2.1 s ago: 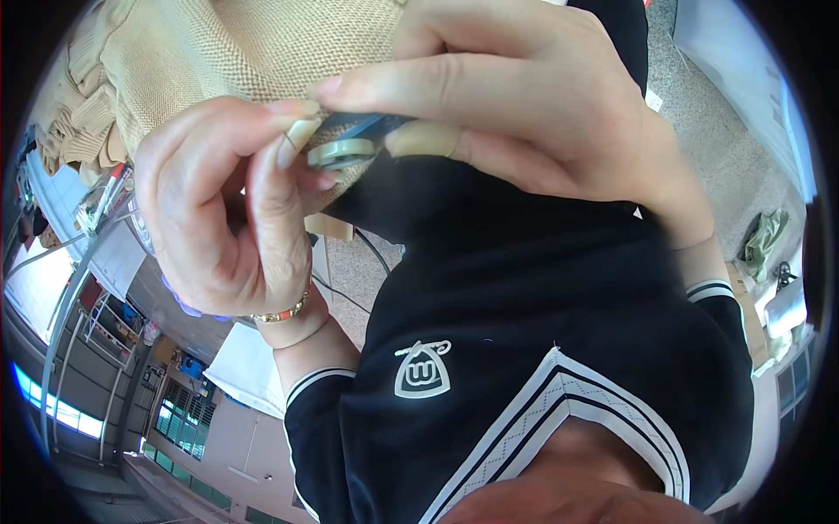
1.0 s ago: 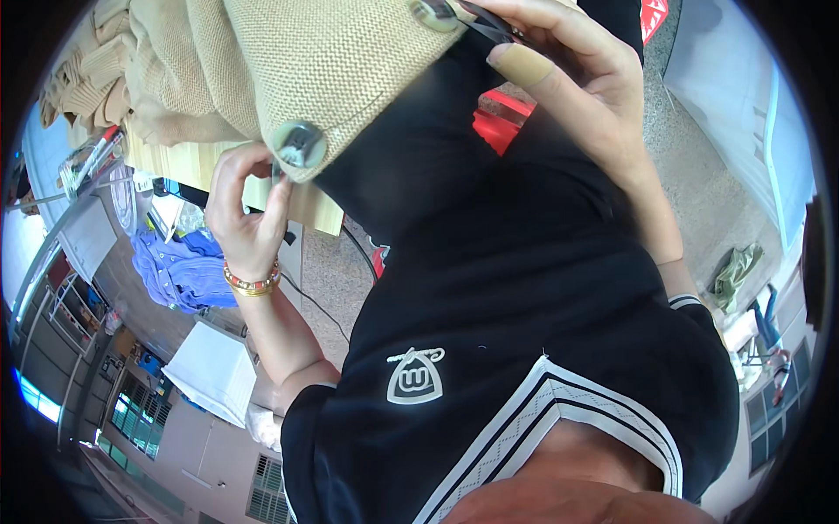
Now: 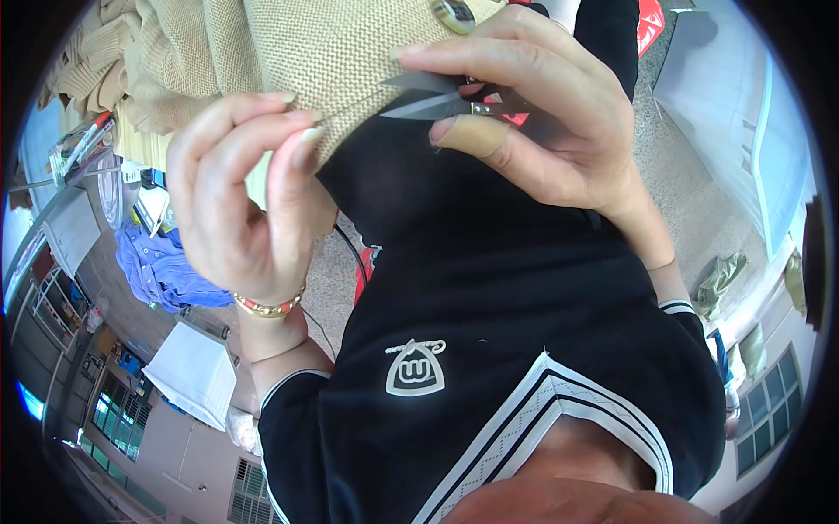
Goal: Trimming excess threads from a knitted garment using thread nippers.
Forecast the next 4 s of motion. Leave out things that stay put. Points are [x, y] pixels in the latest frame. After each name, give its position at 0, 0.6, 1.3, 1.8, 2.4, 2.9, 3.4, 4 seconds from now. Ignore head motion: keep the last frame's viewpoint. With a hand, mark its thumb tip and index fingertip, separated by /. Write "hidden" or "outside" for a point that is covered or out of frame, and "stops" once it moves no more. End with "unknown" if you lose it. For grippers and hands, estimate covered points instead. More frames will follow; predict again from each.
beige knitted cardigan with buttons: [302, 52] [240, 74] [229, 60] [232, 55] [226, 48] outside outside outside
metal thread nippers: [459, 96] [417, 96] [349, 129] [286, 145] [416, 111] [508, 102] [524, 61] [495, 54]
left hand: [307, 128]/[296, 110] [286, 138]/[273, 109] [231, 152]/[230, 124] [232, 155]/[221, 141] [221, 154]/[213, 142] [294, 42]/[284, 7] [369, 42]/[363, 1] [370, 62]/[362, 14]
right hand: [461, 137]/[422, 31] [408, 142]/[365, 46] [399, 158]/[349, 78] [397, 145]/[349, 78] [348, 153]/[279, 112] [499, 130]/[486, 57] [500, 78]/[493, 27] [473, 76]/[459, 14]

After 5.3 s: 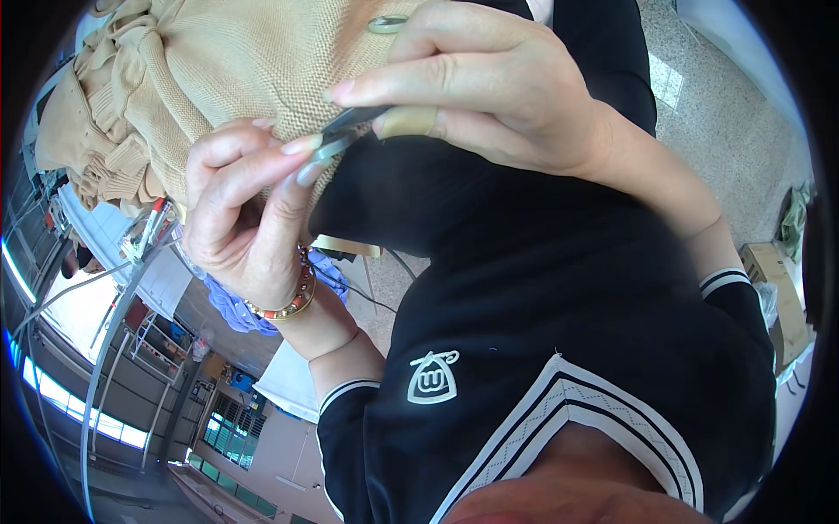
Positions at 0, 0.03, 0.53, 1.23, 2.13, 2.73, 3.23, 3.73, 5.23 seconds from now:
beige knitted cardigan with buttons: [249, 65] [248, 66] [254, 101] [268, 159] [208, 206] [203, 211] [206, 218] [199, 212] [206, 193]
metal thread nippers: [367, 115] [366, 110] [482, 16] [457, 83] [295, 173] [273, 192] [273, 197] [272, 200] [271, 178]
left hand: [325, 165]/[296, 142] [323, 166]/[295, 143] [279, 247]/[259, 234] [267, 237]/[231, 217] [258, 220]/[240, 195] [262, 218]/[240, 193] [258, 218]/[240, 189] [262, 212]/[243, 195] [262, 209]/[239, 198]
right hand: [395, 105]/[350, 68] [397, 104]/[350, 64] [467, 64]/[429, 1] [466, 117]/[412, 66] [340, 160]/[251, 158] [303, 169]/[241, 165] [293, 167]/[242, 174] [307, 186]/[249, 175] [288, 185]/[256, 143]

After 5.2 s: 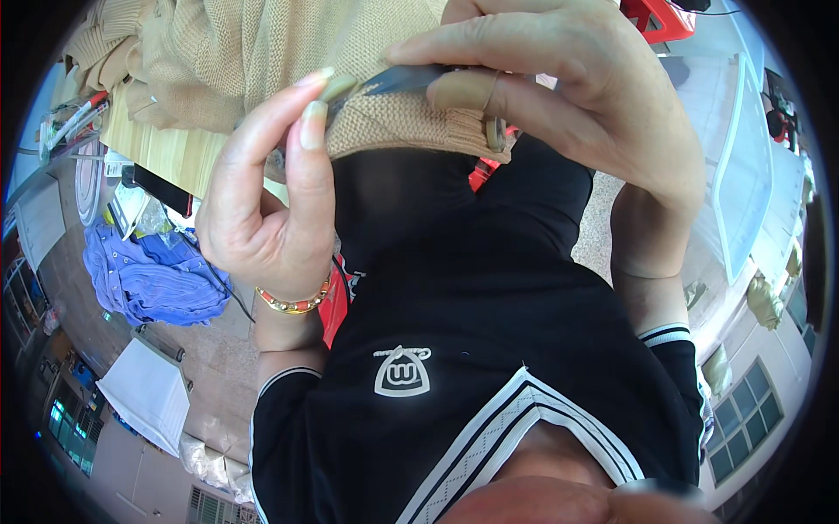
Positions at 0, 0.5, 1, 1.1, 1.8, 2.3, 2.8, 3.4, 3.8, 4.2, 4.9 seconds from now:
beige knitted cardigan with buttons: [269, 50] [273, 49] [274, 53] [272, 54] [273, 44] [265, 45] [331, 11] outside outside [382, 9] [355, 10]
metal thread nippers: [426, 77] [416, 80] [416, 75] [414, 75] [431, 67] [436, 56] [763, 359] [761, 374] [760, 368] [757, 351] [559, 95]
left hand: [309, 113]/[300, 83] [316, 115]/[309, 84] [316, 110]/[306, 80] [315, 109]/[306, 80] [314, 110]/[304, 81] [307, 110]/[302, 79] [267, 95]/[270, 62] [388, 108]/[398, 85] [383, 132]/[390, 69] [396, 131]/[395, 86] [374, 116]/[371, 83]
right hand: [464, 94]/[432, 42] [462, 99]/[412, 45] [458, 94]/[404, 51] [454, 93]/[405, 53] [448, 87]/[397, 53] [461, 106]/[405, 62] [657, 339]/[611, 330] [690, 329]/[650, 330] [702, 350]/[661, 362] [711, 360]/[668, 381] [488, 132]/[513, 88]

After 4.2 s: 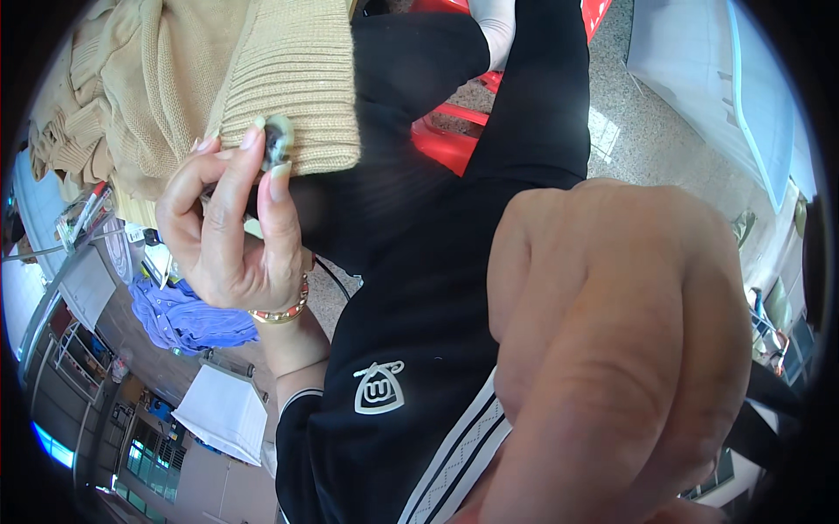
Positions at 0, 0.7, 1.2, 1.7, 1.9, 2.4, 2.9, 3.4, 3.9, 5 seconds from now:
beige knitted cardigan with buttons: [223, 72] [197, 93] [214, 90] [219, 93] [217, 101] [231, 82] [226, 89] [222, 96] [222, 98] [222, 112]
metal thread nippers: [767, 417] [396, 63] [381, 89] [390, 85] [406, 88] [410, 115] [437, 97] [378, 148] [377, 128] [411, 138]
left hand: [292, 162]/[262, 130] [255, 165]/[240, 140] [301, 165]/[271, 122] [300, 186]/[252, 173] [299, 188]/[244, 179] [284, 181]/[237, 172] unknown
right hand: [685, 415]/[604, 435] [334, 145]/[327, 91] [345, 153]/[345, 113] [369, 133]/[369, 95] [365, 155]/[367, 112] [364, 164]/[373, 146] [389, 158]/[379, 127] [380, 128]/[354, 113] [394, 145]/[398, 114] [424, 156]/[376, 77]

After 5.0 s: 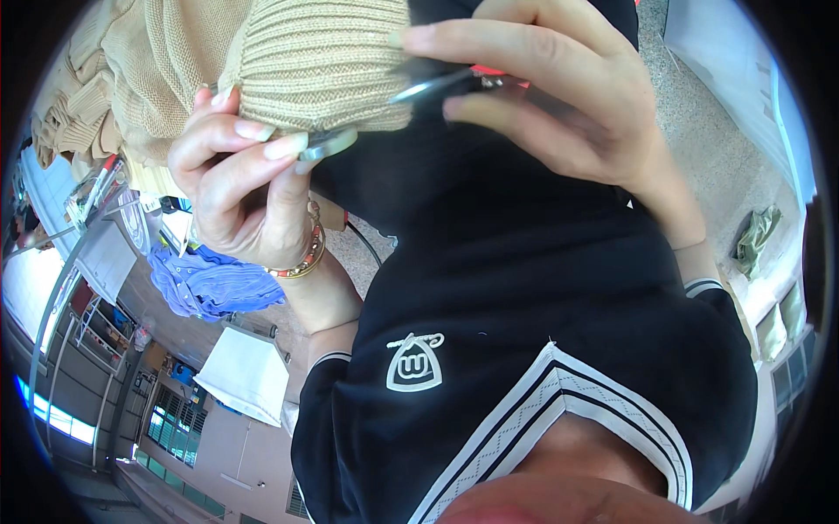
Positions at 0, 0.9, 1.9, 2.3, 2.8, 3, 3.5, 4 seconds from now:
beige knitted cardigan with buttons: [236, 59] [235, 67] [236, 50] [228, 49] [204, 31] [200, 14] outside outside
metal thread nippers: [465, 79] [377, 109] [365, 124] [355, 120] [466, 18] [468, 22] outside outside
left hand: [322, 145]/[281, 145] [329, 148]/[290, 139] [323, 153]/[280, 148] [323, 147]/[274, 139] [318, 87]/[265, 54] [325, 75]/[265, 33] [255, 5]/[272, 11] outside/[275, 1]
right hand: [479, 101]/[423, 9] [447, 97]/[380, 21] [454, 105]/[384, 58] [427, 66]/[369, 41] [458, 64]/outside [426, 66]/outside outside outside

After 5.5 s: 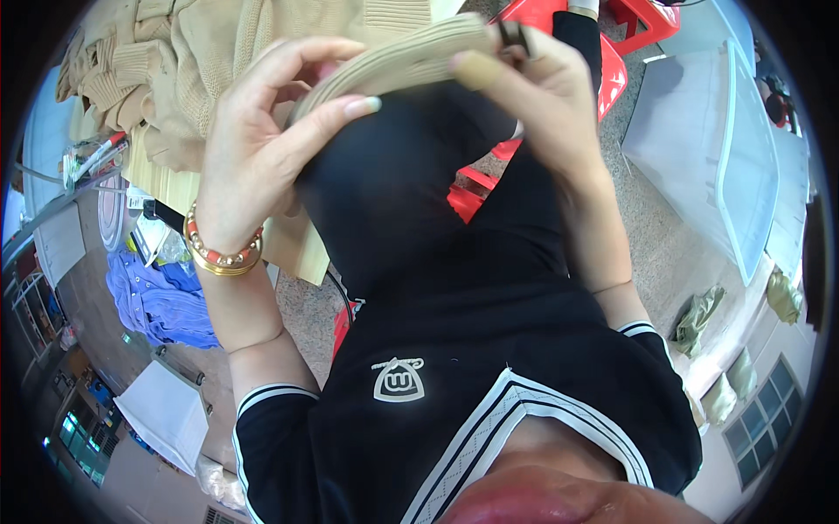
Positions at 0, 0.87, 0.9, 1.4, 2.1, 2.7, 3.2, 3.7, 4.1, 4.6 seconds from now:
beige knitted cardigan with buttons: [256, 39] outside outside outside outside outside outside [315, 7] [309, 9] [296, 9]
metal thread nippers: [509, 37] [561, 87] [560, 87] [539, 94] [561, 99] [561, 99] [571, 85] [535, 61] [452, 79] [432, 75]
left hand: [355, 87]/[356, 56] [434, 46]/[447, 33] [437, 43]/[451, 30] [433, 55]/[444, 36] [422, 53]/[437, 31] [426, 57]/[440, 37] [420, 95]/[433, 52] [328, 64]/[354, 39] [332, 63]/[359, 37] [337, 57]/[363, 33]
right hand: [454, 71]/[447, 46] [547, 89]/[564, 14] [540, 86]/[556, 13] [530, 104]/[553, 31] [531, 119]/[559, 57] [534, 103]/[555, 54] [516, 92]/[522, 76] [502, 73]/[512, 5] [443, 93]/[442, 31] [448, 97]/[440, 36]

